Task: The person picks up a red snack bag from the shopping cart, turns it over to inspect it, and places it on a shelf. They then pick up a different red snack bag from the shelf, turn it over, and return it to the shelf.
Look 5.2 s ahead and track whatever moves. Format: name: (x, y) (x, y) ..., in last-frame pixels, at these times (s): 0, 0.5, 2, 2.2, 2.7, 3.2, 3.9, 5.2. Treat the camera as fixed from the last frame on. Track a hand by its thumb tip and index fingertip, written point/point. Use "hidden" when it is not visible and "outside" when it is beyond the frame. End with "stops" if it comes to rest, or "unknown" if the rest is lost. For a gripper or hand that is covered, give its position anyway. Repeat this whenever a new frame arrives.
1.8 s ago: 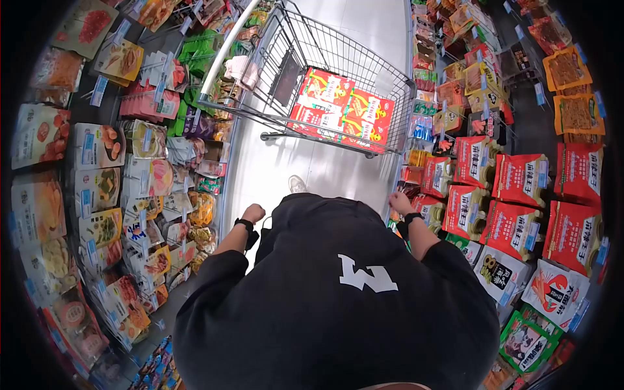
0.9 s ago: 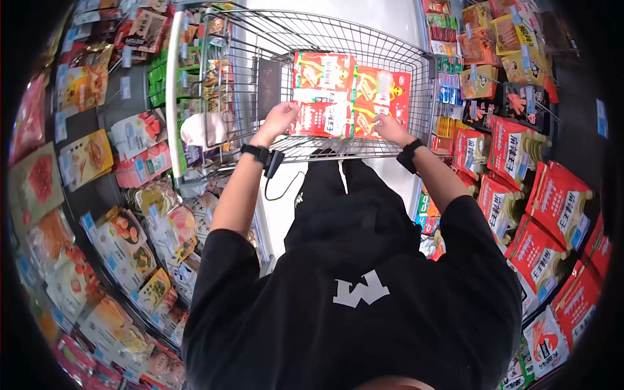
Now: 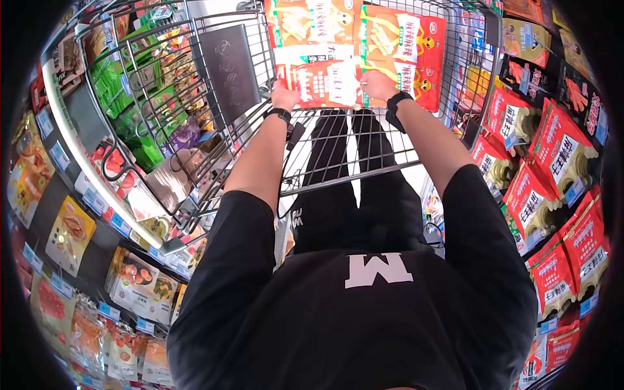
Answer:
red snack bag with gold crown top: (323, 84) (339, 79) (450, 17) (481, 25) hidden hidden hidden hidden
left hand: (292, 93)/(279, 82) (306, 83)/(301, 82) (365, 61)/(374, 55) (381, 54)/(386, 52) (393, 104)/(416, 87) unknown
right hand: (362, 88)/(362, 80) (375, 78)/(378, 80) (481, 88)/(467, 59) (531, 91)/(500, 58) unknown

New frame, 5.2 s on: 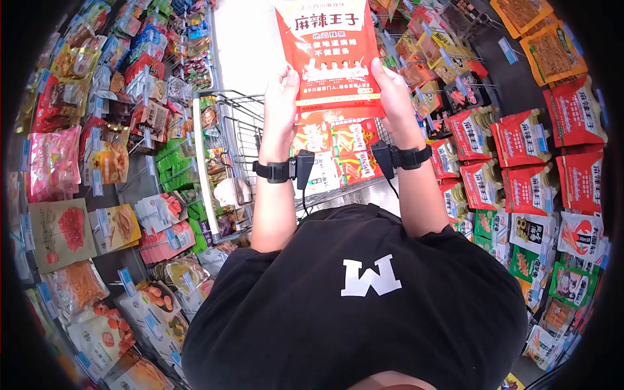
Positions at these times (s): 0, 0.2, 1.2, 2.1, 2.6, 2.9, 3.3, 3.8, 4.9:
red snack bag with gold crown top: (330, 57) (338, 55) (419, 37) (417, 40) (407, 51) (409, 52) (410, 55) (403, 58) (369, 48)
left hand: (291, 69)/(296, 66) (300, 65)/(305, 65) (388, 64)/(387, 53) (388, 67)/(389, 57) (369, 70)/(379, 63) (370, 68)/(382, 65) (367, 68)/(380, 65) (364, 70)/(375, 66) (334, 72)/(348, 64)
right hand: (377, 60)/(355, 62) (378, 59)/(368, 54) (441, 74)/(422, 66) (438, 76)/(423, 71) (432, 76)/(415, 73) (437, 77)/(416, 71) (441, 76)/(419, 69) (432, 76)/(412, 70) (397, 81)/(386, 79)

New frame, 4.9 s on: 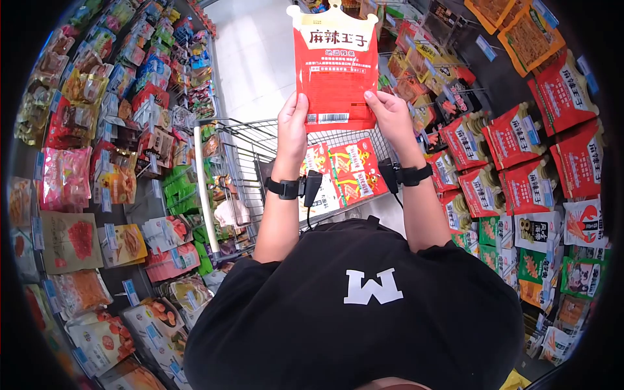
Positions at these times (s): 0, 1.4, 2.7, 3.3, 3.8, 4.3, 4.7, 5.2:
red snack bag with gold crown top: (335, 68) (323, 87) (535, 205) (584, 215) hidden hidden hidden hidden
left hand: (302, 94)/(316, 86) (289, 115)/(300, 105) (518, 201)/(520, 198) (550, 243)/(561, 231) unknown
right hand: (367, 95)/(359, 95) (354, 112)/(347, 110) (534, 232)/(529, 224) (564, 235)/(569, 220) (600, 236)/(599, 221) unknown

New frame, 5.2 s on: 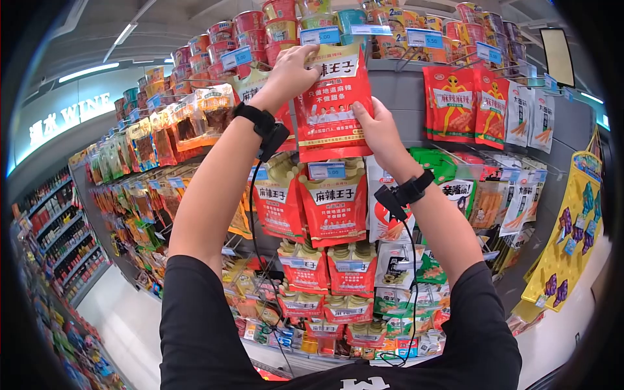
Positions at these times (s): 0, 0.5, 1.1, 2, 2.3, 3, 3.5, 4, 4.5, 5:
wire shopping cart: (259, 374) (259, 374) (259, 374) (259, 374) (259, 374) (259, 374) (259, 374) (259, 374) outside outside
left hand: (318, 67)/(312, 44) (314, 68)/(316, 44) (311, 73)/(316, 58) (251, 216)/(255, 210) (280, 323)/(283, 321) outside outside outside outside outside
right hand: (357, 102)/(353, 100) (353, 98)/(349, 97) (353, 100)/(348, 102) (352, 173)/(361, 152) (334, 329)/(333, 325) (359, 368)/(354, 364) outside outside outside outside

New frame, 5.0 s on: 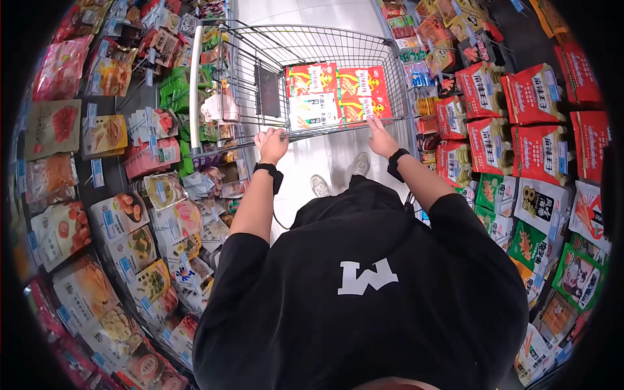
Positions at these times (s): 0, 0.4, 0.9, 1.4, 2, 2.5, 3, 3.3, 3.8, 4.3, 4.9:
red snack bag with yellow alien figure: (361, 82) (361, 82) (361, 82) (361, 82) (361, 82) (361, 82) (361, 82) (361, 82) (361, 82) (361, 82) (389, 174)
wire shopping cart: (297, 88) (296, 99) (298, 128) (311, 151) (334, 184) (340, 185) (339, 182) (341, 182) (335, 177) stops
left hand: (286, 138)/(284, 133) (284, 165)/(287, 157) (284, 199)/(285, 193) (290, 225)/(291, 220) (309, 244)/(308, 236) (319, 246)/(318, 240) (318, 244)/(317, 238) (324, 242)/(320, 234) (384, 184)/(378, 180) (376, 178)/(370, 175) (372, 177)/(367, 175)
right hand: (370, 139)/(370, 118) (375, 151)/(372, 133) (373, 188)/(370, 173) (381, 222)/(377, 215) (410, 252)/(407, 236) (415, 253)/(414, 238) (413, 254)/(413, 238) (416, 250)/(416, 237) (420, 211)/(419, 205) (409, 190)/(412, 186) (406, 188)/(410, 185)

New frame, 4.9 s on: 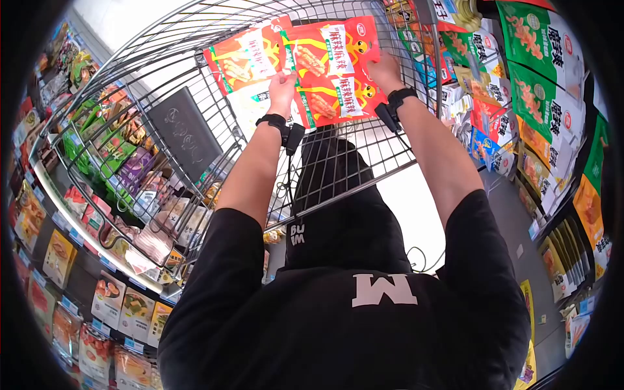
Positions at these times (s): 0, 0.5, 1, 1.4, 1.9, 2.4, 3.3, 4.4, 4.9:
red snack bag with yellow alien figure: (331, 50) (330, 58) (319, 57) (411, 27) (544, 44) hidden (37, 105) (76, 113) (94, 115)
left hand: (296, 73)/(289, 72) (289, 79)/(286, 72) (278, 112)/(283, 96) (424, 323)/(449, 260) outside unknown
right hand: (367, 62)/(374, 53) (375, 57)/(380, 56) (426, 92)/(425, 86) (542, 288)/(564, 235) unknown

